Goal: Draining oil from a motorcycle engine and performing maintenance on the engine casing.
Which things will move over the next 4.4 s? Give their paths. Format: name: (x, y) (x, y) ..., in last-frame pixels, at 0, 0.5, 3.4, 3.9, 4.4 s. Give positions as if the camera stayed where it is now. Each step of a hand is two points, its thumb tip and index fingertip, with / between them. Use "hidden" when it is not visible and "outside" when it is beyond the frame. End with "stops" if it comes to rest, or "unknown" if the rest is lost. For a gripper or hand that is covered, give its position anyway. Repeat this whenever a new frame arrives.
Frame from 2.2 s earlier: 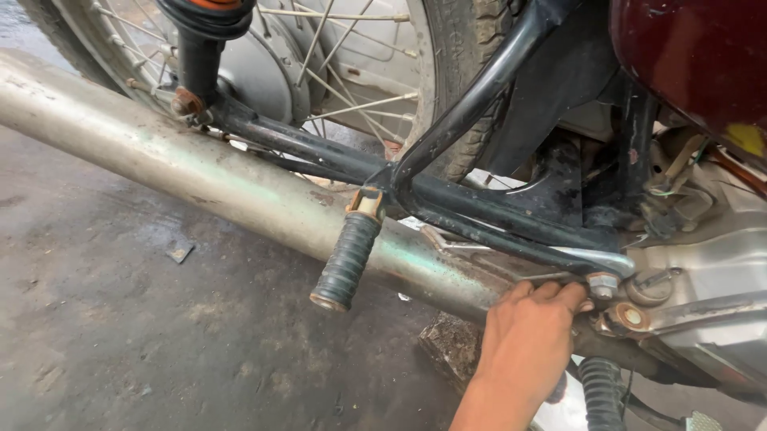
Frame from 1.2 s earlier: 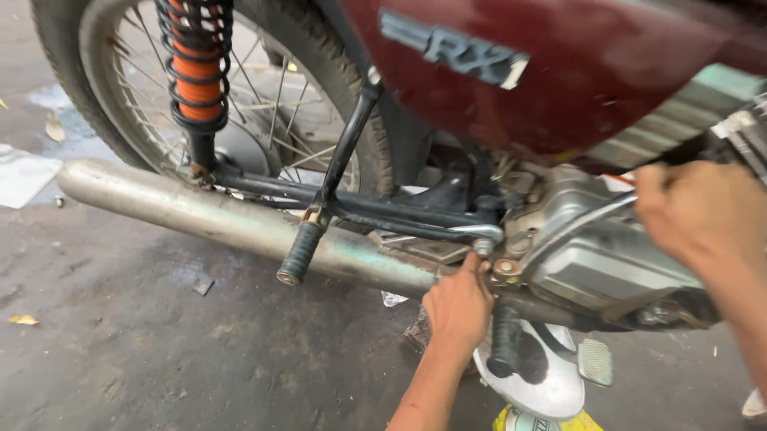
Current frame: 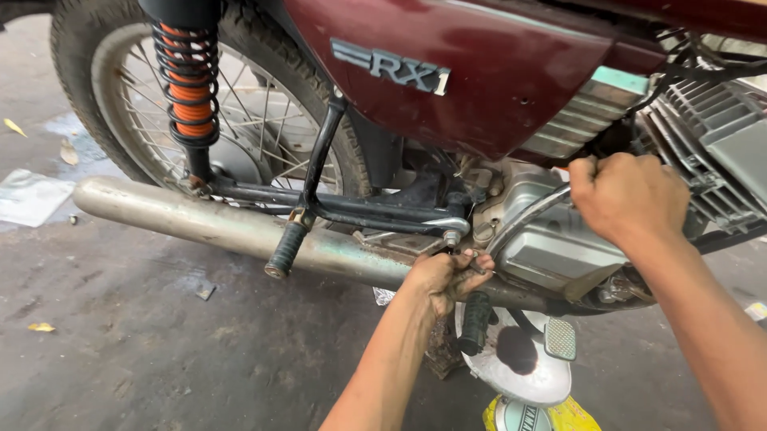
small metal wrench: (472, 263) (469, 267) hidden (449, 277) (440, 272)
left hand: (465, 255)/(473, 256) (464, 255)/(478, 254) (446, 247)/(445, 262) (451, 251)/(450, 260) (460, 274)/(456, 259)

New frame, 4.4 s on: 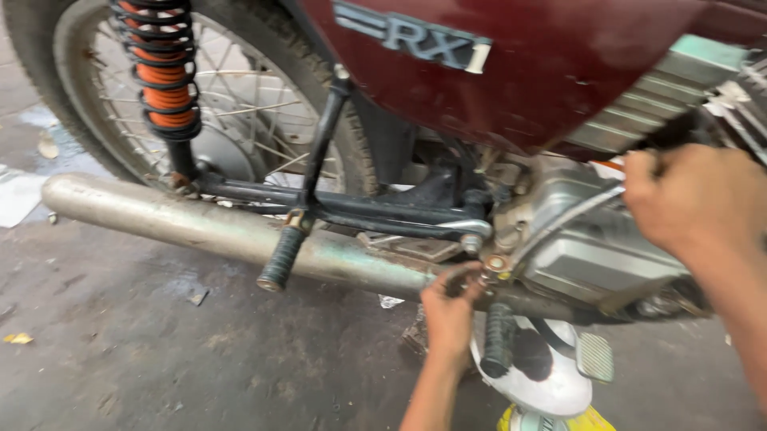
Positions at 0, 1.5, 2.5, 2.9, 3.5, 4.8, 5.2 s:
chrome kick-start lever: (580, 210) (576, 212) (581, 217) (575, 225) (591, 226) (584, 226) (581, 223)
right hand: (643, 151)/(655, 184) (640, 153)/(661, 183) (645, 164)/(665, 193) (646, 171)/(668, 208) (662, 175)/(668, 212) (654, 173)/(657, 199) (656, 168)/(662, 204)

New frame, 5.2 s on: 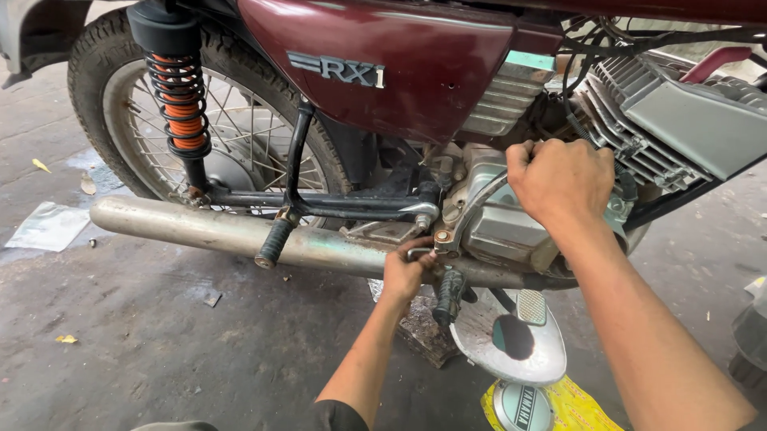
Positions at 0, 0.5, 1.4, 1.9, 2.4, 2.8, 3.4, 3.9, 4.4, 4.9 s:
right hand: (524, 144)/(543, 171) (524, 145)/(538, 172) (500, 166)/(519, 160) (492, 166)/(509, 158) (490, 163)/(511, 144) stops

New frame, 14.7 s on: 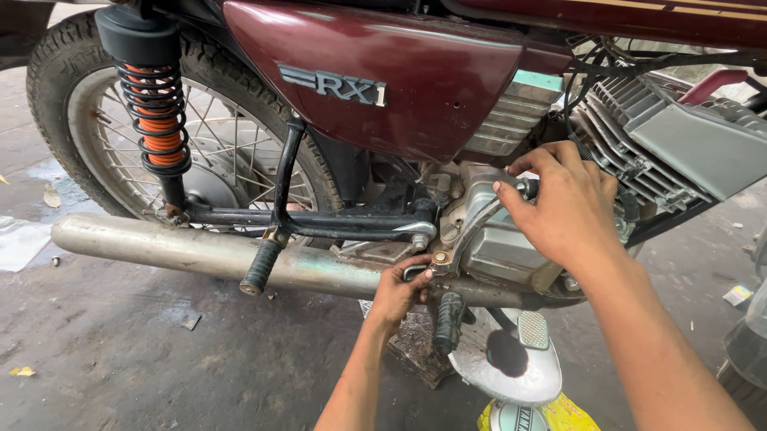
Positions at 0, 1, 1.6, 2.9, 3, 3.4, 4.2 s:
chrome kick-start lever: (482, 213) (484, 214) (483, 215) (481, 221) (482, 220) (480, 222) (493, 200)
left hand: (433, 274)/(434, 262) (433, 275)/(435, 264) (433, 276)/(434, 265) (430, 279)/(433, 267) (430, 279)/(432, 268) (406, 280)/(409, 270) outside
right hand: (498, 189)/(516, 171) (499, 191)/(516, 172) (497, 192)/(515, 172) (499, 197)/(516, 176) (499, 197)/(516, 176) (498, 199)/(517, 180) (600, 249)/(627, 225)

